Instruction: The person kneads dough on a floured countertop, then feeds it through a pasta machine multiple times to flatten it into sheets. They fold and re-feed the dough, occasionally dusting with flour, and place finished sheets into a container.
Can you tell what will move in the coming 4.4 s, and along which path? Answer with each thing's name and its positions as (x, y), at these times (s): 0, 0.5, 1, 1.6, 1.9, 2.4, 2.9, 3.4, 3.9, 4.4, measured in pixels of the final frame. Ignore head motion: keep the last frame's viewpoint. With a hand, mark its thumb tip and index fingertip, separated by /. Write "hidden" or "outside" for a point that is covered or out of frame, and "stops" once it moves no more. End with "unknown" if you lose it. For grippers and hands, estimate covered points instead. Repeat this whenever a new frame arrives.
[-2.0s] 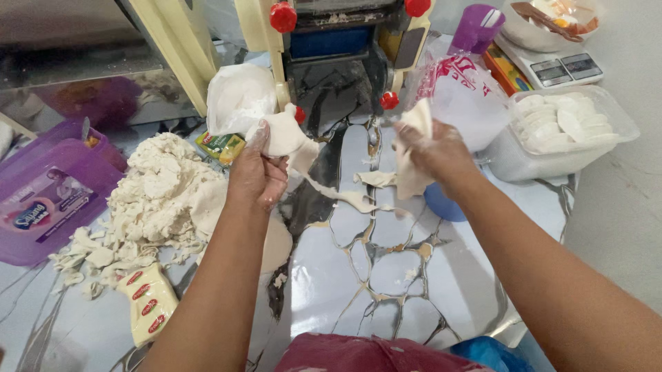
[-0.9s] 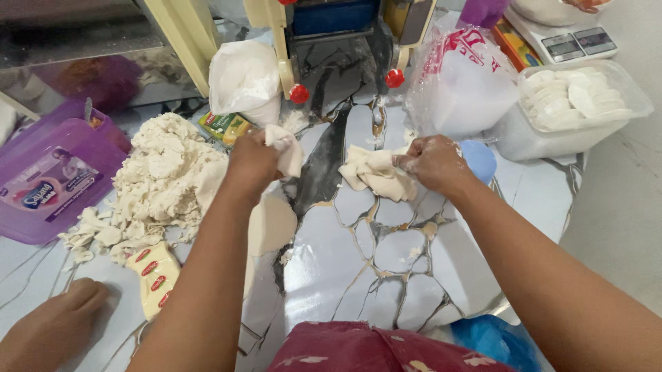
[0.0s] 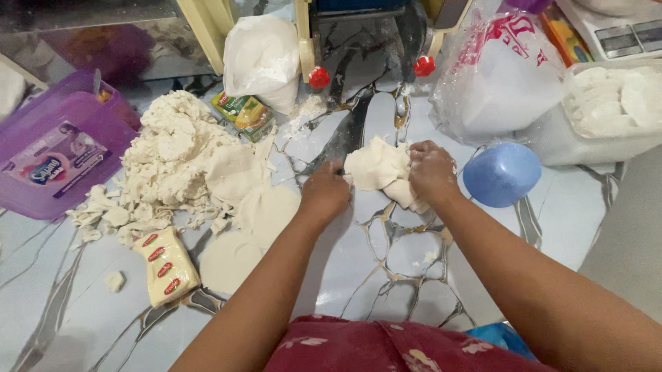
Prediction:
piece of sheeted dough: (383, 170) (380, 164) (393, 166) (414, 159) (407, 154) (422, 166) (396, 157) (356, 162) (413, 190) (409, 147)
round dough wrapper: hidden hidden hidden (352, 163) (354, 167) (349, 160) (339, 152) (291, 185) stops
left hand: (347, 182)/(342, 168) (354, 163)/(349, 145) (369, 156)/(367, 136) (341, 139)/(339, 141) (333, 149)/(328, 147) (322, 157)/(320, 148) (297, 142)/(305, 136) (298, 137)/(298, 137) (316, 134)/(312, 134) (314, 134)/(309, 132)
right hand: (413, 155)/(412, 147) (390, 163)/(393, 148) (408, 157)/(408, 139) (415, 176)/(434, 145) (382, 181)/(402, 139) (417, 160)/(420, 155) (378, 161)/(387, 157) (348, 163)/(358, 158) (402, 184)/(416, 178) (396, 165)/(402, 135)

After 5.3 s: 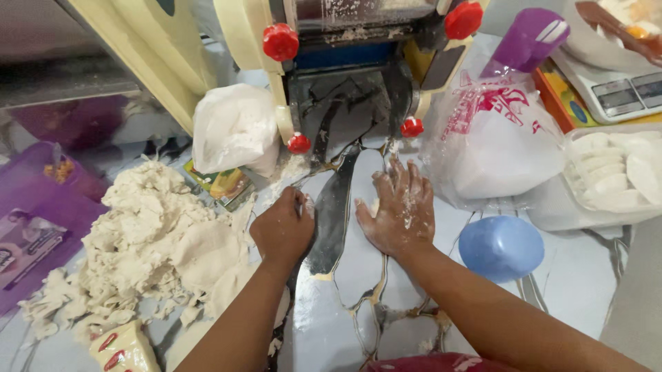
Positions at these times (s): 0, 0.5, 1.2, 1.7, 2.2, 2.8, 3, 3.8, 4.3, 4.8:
piece of sheeted dough: (372, 210) (376, 208) outside outside outside outside outside (360, 56) (365, 76) (368, 124)
left hand: (306, 199)/(298, 203) (291, 95)/(281, 94) outside outside outside outside outside (335, 101)/(343, 129) (352, 170)/(357, 194) (321, 128)/(351, 108)
right hand: (362, 207)/(378, 177) (381, 215)/(380, 184) outside outside outside outside outside (352, 102)/(359, 120) (371, 93)/(372, 84) (390, 131)/(379, 113)

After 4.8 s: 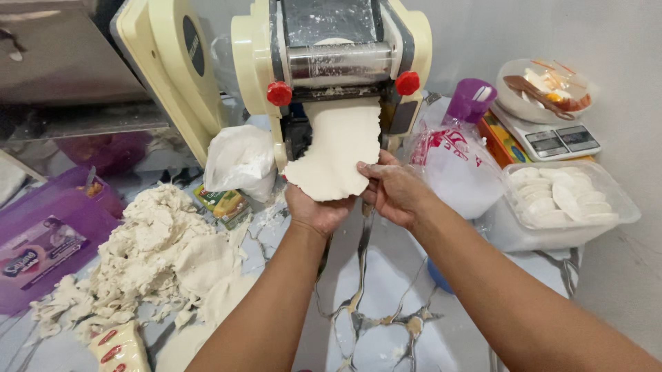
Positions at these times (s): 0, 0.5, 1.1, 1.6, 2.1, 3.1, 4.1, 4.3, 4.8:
blue plastic cup: (439, 275) (439, 275) (439, 275) (439, 275) (439, 275) (450, 279) (301, 299) (319, 253) (328, 221)
piece of sheeted dough: (337, 150) (329, 166) (331, 183) (333, 197) (337, 213) (335, 243) (332, 264) stops
left hand: (308, 158)/(333, 144) (287, 187)/(314, 170) (289, 230)/(318, 213) (290, 255)/(322, 238) (288, 281)/(321, 268) (301, 270)/(290, 267) (293, 275)/(288, 279) (298, 278)/(285, 283) (300, 261)/(279, 269)
right hand: (361, 161)/(354, 149) (377, 164)/(364, 178) (367, 185)/(366, 180) (365, 220)/(369, 209) (368, 258)/(370, 253) (437, 274)/(471, 245) (303, 325)/(315, 264) (316, 263)/(334, 216) (321, 229)/(342, 190)

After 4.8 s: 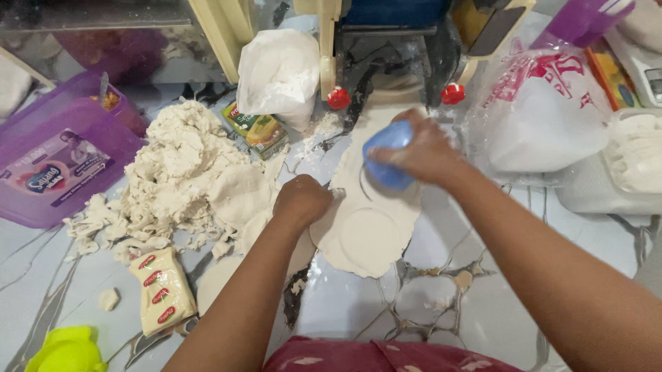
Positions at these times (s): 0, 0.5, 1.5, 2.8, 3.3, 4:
blue plastic cup: (391, 155) (394, 120) (514, 208) stops
piece of sheeted dough: (370, 196) (370, 196) (383, 167) (395, 171) (402, 174) (412, 163)
round dough wrapper: (368, 238) (368, 238) (362, 249) (291, 272) stops
round dough wrapper: hidden (388, 179) (388, 179) (397, 198) (388, 214) (334, 188)
left hand: (339, 194)/(314, 199) (344, 208)/(316, 207) (341, 195)/(327, 193) (381, 223)/(345, 202) (386, 216)/(378, 206) (324, 172)/(313, 144)
right hand: (372, 162)/(399, 119) (370, 130)/(406, 81) (356, 230)/(357, 202) (418, 193)/(404, 187) (452, 189)/(435, 176) (460, 205)/(448, 201)

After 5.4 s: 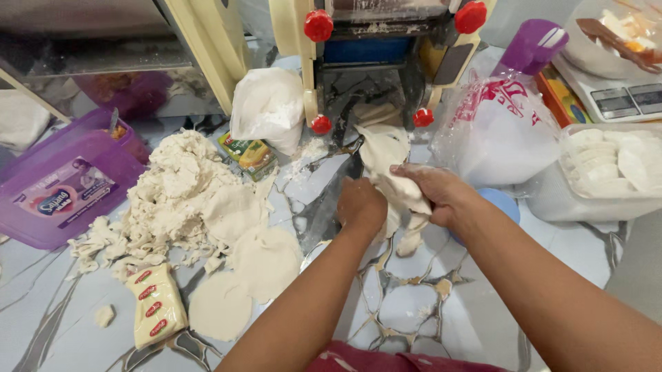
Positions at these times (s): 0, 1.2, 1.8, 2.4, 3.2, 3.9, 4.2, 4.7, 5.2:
piece of sheeted dough: (393, 176) (397, 158) (383, 162) (383, 162) (383, 162) (378, 148) (371, 136) (380, 146) (398, 167)
round dough wrapper: (387, 153) (352, 165) (319, 178) (294, 189) (254, 212) (236, 211) stops
left hand: (371, 190)/(367, 191) (340, 161)/(344, 149) (305, 171)/(311, 160) (273, 183)/(288, 171) (258, 227)/(238, 217) (355, 177)/(345, 156) (359, 165)/(352, 148) (368, 153)/(367, 143) (366, 159)/(375, 167)
right hand: (394, 170)/(389, 173) (367, 203)/(366, 173) (339, 209)/(333, 214) (360, 226)/(365, 228) (377, 230)/(388, 237) (396, 181)/(398, 180) (367, 163)/(382, 140) (388, 135)/(387, 140) (434, 135)/(415, 134)

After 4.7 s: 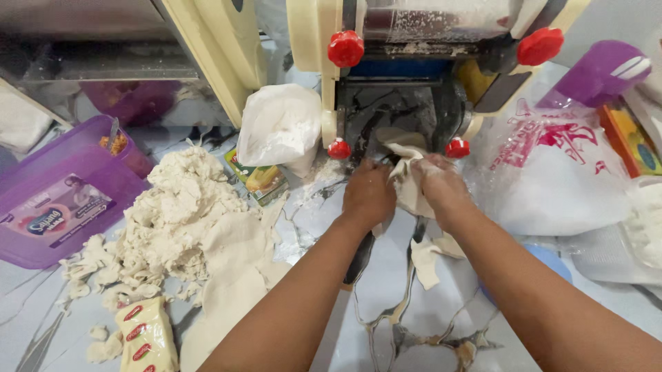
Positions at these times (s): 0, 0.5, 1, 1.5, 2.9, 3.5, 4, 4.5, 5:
piece of sheeted dough: (408, 176) (429, 208) (458, 226) (460, 239) (452, 270) (422, 250) (427, 267) (427, 267) (418, 257)
round dough wrapper: hidden (403, 222) (386, 265) (383, 271) (371, 225) (317, 199) (332, 274) (274, 302) (275, 309)
left hand: (392, 180)/(392, 168) (391, 194)/(401, 203) (398, 249)/(392, 245) (393, 247)/(399, 246) (356, 215)/(371, 210) (297, 188)/(312, 181) (326, 253)/(329, 249) (247, 280)/(236, 283) (256, 264)/(256, 265)
right hand: (417, 162)/(415, 165) (474, 169)/(450, 166) (493, 197)/(466, 189) (504, 214)/(472, 198) (377, 270)/(381, 252) (422, 266)/(428, 244) (366, 256)/(354, 256) (313, 290)/(306, 277) (381, 272)/(413, 238)

